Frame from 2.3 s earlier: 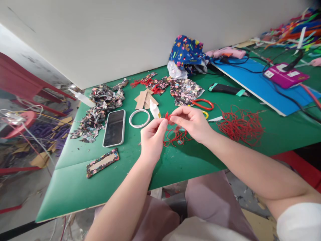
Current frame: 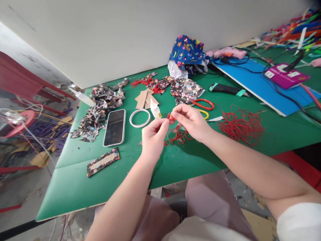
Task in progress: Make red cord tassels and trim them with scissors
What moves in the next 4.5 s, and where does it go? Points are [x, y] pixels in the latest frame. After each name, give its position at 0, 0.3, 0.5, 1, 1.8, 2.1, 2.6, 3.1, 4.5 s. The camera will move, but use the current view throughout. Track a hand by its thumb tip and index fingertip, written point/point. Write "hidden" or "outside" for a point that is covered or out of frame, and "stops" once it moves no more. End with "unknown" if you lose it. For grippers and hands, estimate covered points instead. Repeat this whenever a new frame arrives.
bundle of red cords (tassel): [170, 118] [168, 118] [168, 118] [170, 119] [176, 124] stops
left hand: [169, 120]/[173, 122] [167, 120]/[171, 122] [168, 121]/[172, 123] [169, 122]/[173, 123] [174, 126]/[179, 131] [172, 126]/[177, 131] stops
right hand: [173, 114]/[172, 117] [172, 116]/[168, 116] [170, 119]/[170, 119] [169, 120]/[169, 119] [173, 119]/[170, 121] [174, 120]/[170, 120] [175, 119]/[169, 120] [174, 121]/[170, 121] [174, 118]/[172, 120]

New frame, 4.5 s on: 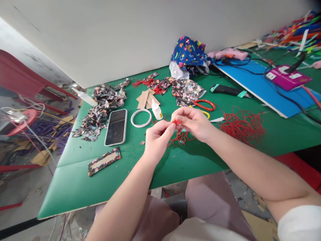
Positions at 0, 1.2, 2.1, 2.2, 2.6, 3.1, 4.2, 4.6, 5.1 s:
right hand: [175, 118]/[174, 120] [173, 121]/[172, 121] [180, 110]/[177, 114] [177, 114]/[175, 116] [176, 119]/[173, 118] [176, 118]/[173, 119] [176, 119]/[173, 119] [181, 111]/[177, 115] [179, 113]/[174, 117]

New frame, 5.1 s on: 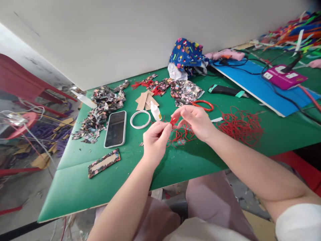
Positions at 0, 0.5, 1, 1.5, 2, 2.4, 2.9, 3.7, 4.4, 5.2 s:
left hand: [171, 126]/[177, 129] [172, 126]/[177, 132] [172, 126]/[176, 132] [172, 125]/[175, 133] [172, 125]/[175, 133] [172, 126]/[175, 133] [171, 125]/[174, 133] [172, 125]/[176, 132] [167, 123]/[171, 125] [168, 123]/[173, 125]
right hand: [178, 114]/[173, 118] [180, 108]/[178, 117] [177, 113]/[171, 118] [175, 120]/[171, 119] [174, 121]/[169, 120] [174, 120]/[171, 122] [173, 124]/[168, 123] [173, 120]/[172, 122] [168, 127]/[166, 122] [170, 122]/[166, 118]

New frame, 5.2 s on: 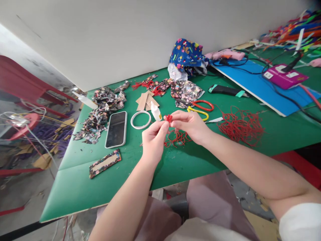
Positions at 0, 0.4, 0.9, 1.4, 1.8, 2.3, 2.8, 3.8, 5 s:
left hand: [168, 123]/[173, 125] [171, 126]/[174, 134] [169, 126]/[174, 126] [168, 123]/[172, 124] [168, 124]/[172, 124] [167, 123]/[171, 124] [167, 122]/[171, 123] [169, 124]/[173, 124] [171, 124]/[177, 126]
right hand: [171, 123]/[166, 119] [170, 124]/[168, 121] [168, 125]/[164, 123] [175, 115]/[166, 114] [170, 121]/[168, 121] [170, 122]/[170, 119] [171, 120]/[169, 118] [169, 124]/[166, 120] [167, 119]/[168, 119]

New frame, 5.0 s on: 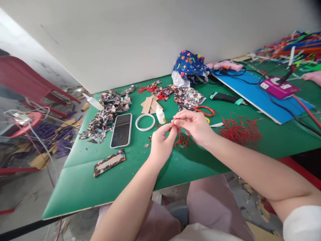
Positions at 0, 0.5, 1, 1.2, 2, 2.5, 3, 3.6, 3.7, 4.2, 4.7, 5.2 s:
bundle of red cords (tassel): [176, 123] [126, 111] [137, 104] [140, 104] [130, 118] [139, 104] [146, 95] [150, 89] [151, 88] [155, 84] [160, 80] [161, 77]
single red cord strand: hidden hidden hidden hidden hidden hidden hidden hidden hidden hidden [148, 118] [153, 131]
left hand: [176, 126]/[181, 129] [134, 114]/[143, 117] [144, 116]/[150, 119] [150, 120]/[157, 123] [107, 109]/[135, 111] [126, 109]/[151, 116] [131, 110]/[155, 118] [141, 116]/[157, 119] [142, 117]/[158, 119] [146, 118]/[158, 120] [156, 125]/[158, 123] [156, 124]/[149, 120]
right hand: [173, 122]/[174, 121] [111, 101]/[119, 106] [121, 82]/[126, 88] [122, 80]/[128, 86] [117, 102]/[121, 105] [128, 80]/[130, 83] [138, 66]/[140, 68] [144, 59]/[147, 62] [146, 57]/[148, 60] [155, 53]/[153, 55] [156, 50]/[155, 54] [157, 50]/[156, 53]

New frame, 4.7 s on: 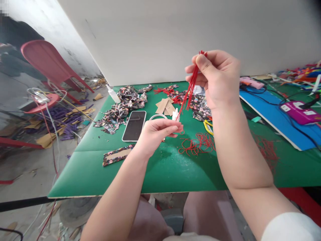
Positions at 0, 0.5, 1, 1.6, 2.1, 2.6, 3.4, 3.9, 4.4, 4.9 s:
bundle of red cords (tassel): [192, 84] [193, 82] [192, 84] [158, 113] [164, 106] [177, 97] [167, 103] [163, 109] [170, 101] [173, 99]
single red cord strand: [179, 118] [181, 132] [175, 146] [165, 154] stops
left hand: [178, 126]/[180, 125] [179, 126]/[172, 121] [172, 141]/[172, 143] [156, 110]/[159, 102] [167, 115]/[173, 114] [175, 123]/[179, 119] [164, 114]/[159, 102] [164, 113]/[157, 109] [167, 115]/[162, 106] [171, 119]/[165, 104]
right hand: [196, 57]/[195, 60] [198, 57]/[197, 60] [196, 58]/[193, 65] [153, 99]/[153, 101] [159, 84]/[160, 91] [178, 69]/[178, 75] [162, 81]/[164, 87] [155, 88]/[158, 93] [167, 76]/[168, 82] [172, 73]/[170, 80]

